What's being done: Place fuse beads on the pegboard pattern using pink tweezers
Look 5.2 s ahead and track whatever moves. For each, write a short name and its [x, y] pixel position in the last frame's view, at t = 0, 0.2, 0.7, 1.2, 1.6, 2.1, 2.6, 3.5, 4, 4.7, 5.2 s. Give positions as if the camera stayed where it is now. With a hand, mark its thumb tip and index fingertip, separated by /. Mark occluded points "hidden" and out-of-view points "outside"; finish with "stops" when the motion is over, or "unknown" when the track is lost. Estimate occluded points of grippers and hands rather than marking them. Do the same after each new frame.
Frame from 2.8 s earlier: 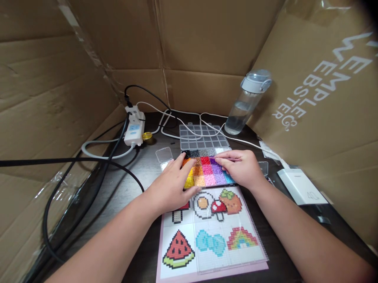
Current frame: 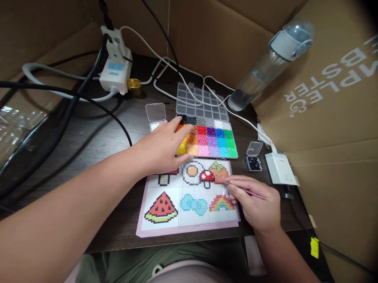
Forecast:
pink tweezers: [241, 188] [241, 188] [241, 188] [242, 188] [243, 188] [242, 188] [242, 188] [255, 155] [221, 132] [218, 132] [218, 131]
right hand: [230, 184]/[227, 186] [229, 184]/[226, 184] [229, 184]/[226, 185] [230, 185]/[228, 184] [231, 185]/[229, 184] [230, 184]/[227, 183] [229, 183]/[227, 183] [243, 151]/[244, 145] [210, 129]/[208, 130] [206, 127]/[205, 129] [206, 126]/[206, 128]

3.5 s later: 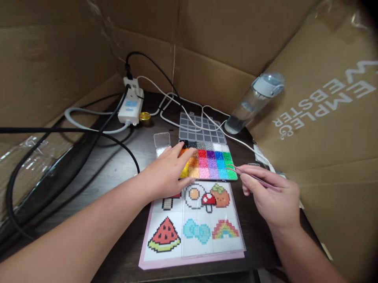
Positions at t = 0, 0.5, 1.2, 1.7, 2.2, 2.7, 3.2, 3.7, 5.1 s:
pink tweezers: [253, 178] [221, 156] [218, 155] stops
right hand: [242, 174]/[242, 168] [210, 154]/[209, 154] [207, 151]/[207, 153] [208, 151]/[207, 152] [208, 152]/[207, 154] stops

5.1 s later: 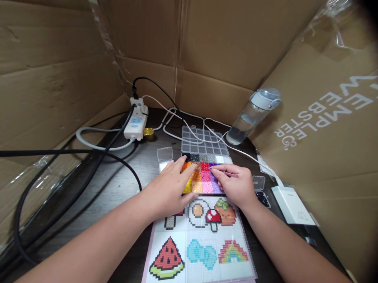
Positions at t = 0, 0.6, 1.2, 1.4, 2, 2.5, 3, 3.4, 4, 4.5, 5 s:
pink tweezers: [222, 171] [221, 171] [220, 171] [221, 171] [219, 170] [220, 170] [220, 170] [220, 170] [220, 170] [249, 182] [256, 238]
right hand: [212, 169]/[210, 170] [211, 169]/[209, 169] [210, 168]/[209, 168] [210, 167]/[208, 168] [210, 167]/[209, 169] [210, 168]/[208, 168] [210, 168]/[209, 169] [210, 168]/[209, 169] [211, 168]/[209, 169] [237, 178]/[237, 175] [242, 230]/[238, 225]

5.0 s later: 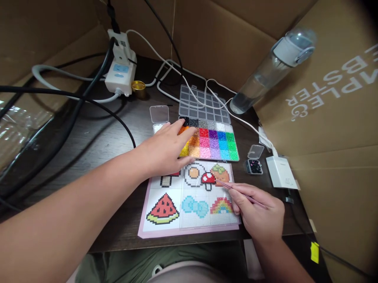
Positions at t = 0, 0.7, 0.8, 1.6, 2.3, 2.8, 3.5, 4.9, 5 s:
pink tweezers: [245, 196] [244, 196] [245, 196] [244, 194] [243, 194] [243, 194] [267, 154] [219, 136] [219, 136]
right hand: [232, 190]/[229, 185] [231, 189]/[228, 185] [231, 189]/[228, 185] [231, 189]/[227, 186] [230, 188]/[227, 185] [231, 188]/[229, 186] [253, 149]/[254, 142] [206, 130]/[206, 133] [206, 130]/[206, 133]

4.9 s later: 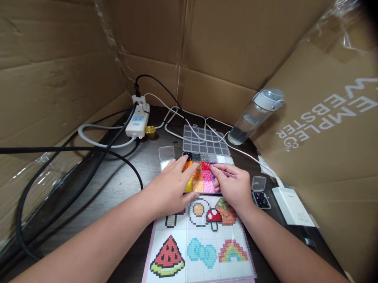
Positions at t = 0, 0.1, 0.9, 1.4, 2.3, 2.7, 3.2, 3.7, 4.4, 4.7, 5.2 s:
pink tweezers: [222, 171] [222, 171] [222, 169] [261, 194] [257, 240] [256, 238] [256, 238] [257, 239] [256, 238] [256, 238] [260, 237]
right hand: [210, 166]/[210, 167] [210, 166]/[210, 167] [212, 165]/[212, 166] [247, 187]/[245, 181] [243, 233]/[239, 230] [242, 231]/[237, 226] [242, 232]/[238, 226] [243, 231]/[238, 227] [242, 231]/[236, 226] [242, 230]/[237, 227] [246, 229]/[243, 222]

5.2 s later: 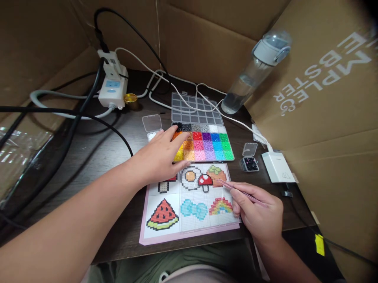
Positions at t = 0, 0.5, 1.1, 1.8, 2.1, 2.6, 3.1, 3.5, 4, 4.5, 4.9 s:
pink tweezers: [243, 193] [240, 192] [231, 183] [228, 186] stops
right hand: [231, 189]/[229, 183] [229, 189]/[227, 184] [219, 179]/[215, 174] [219, 184]/[215, 180] [219, 184]/[214, 182] stops

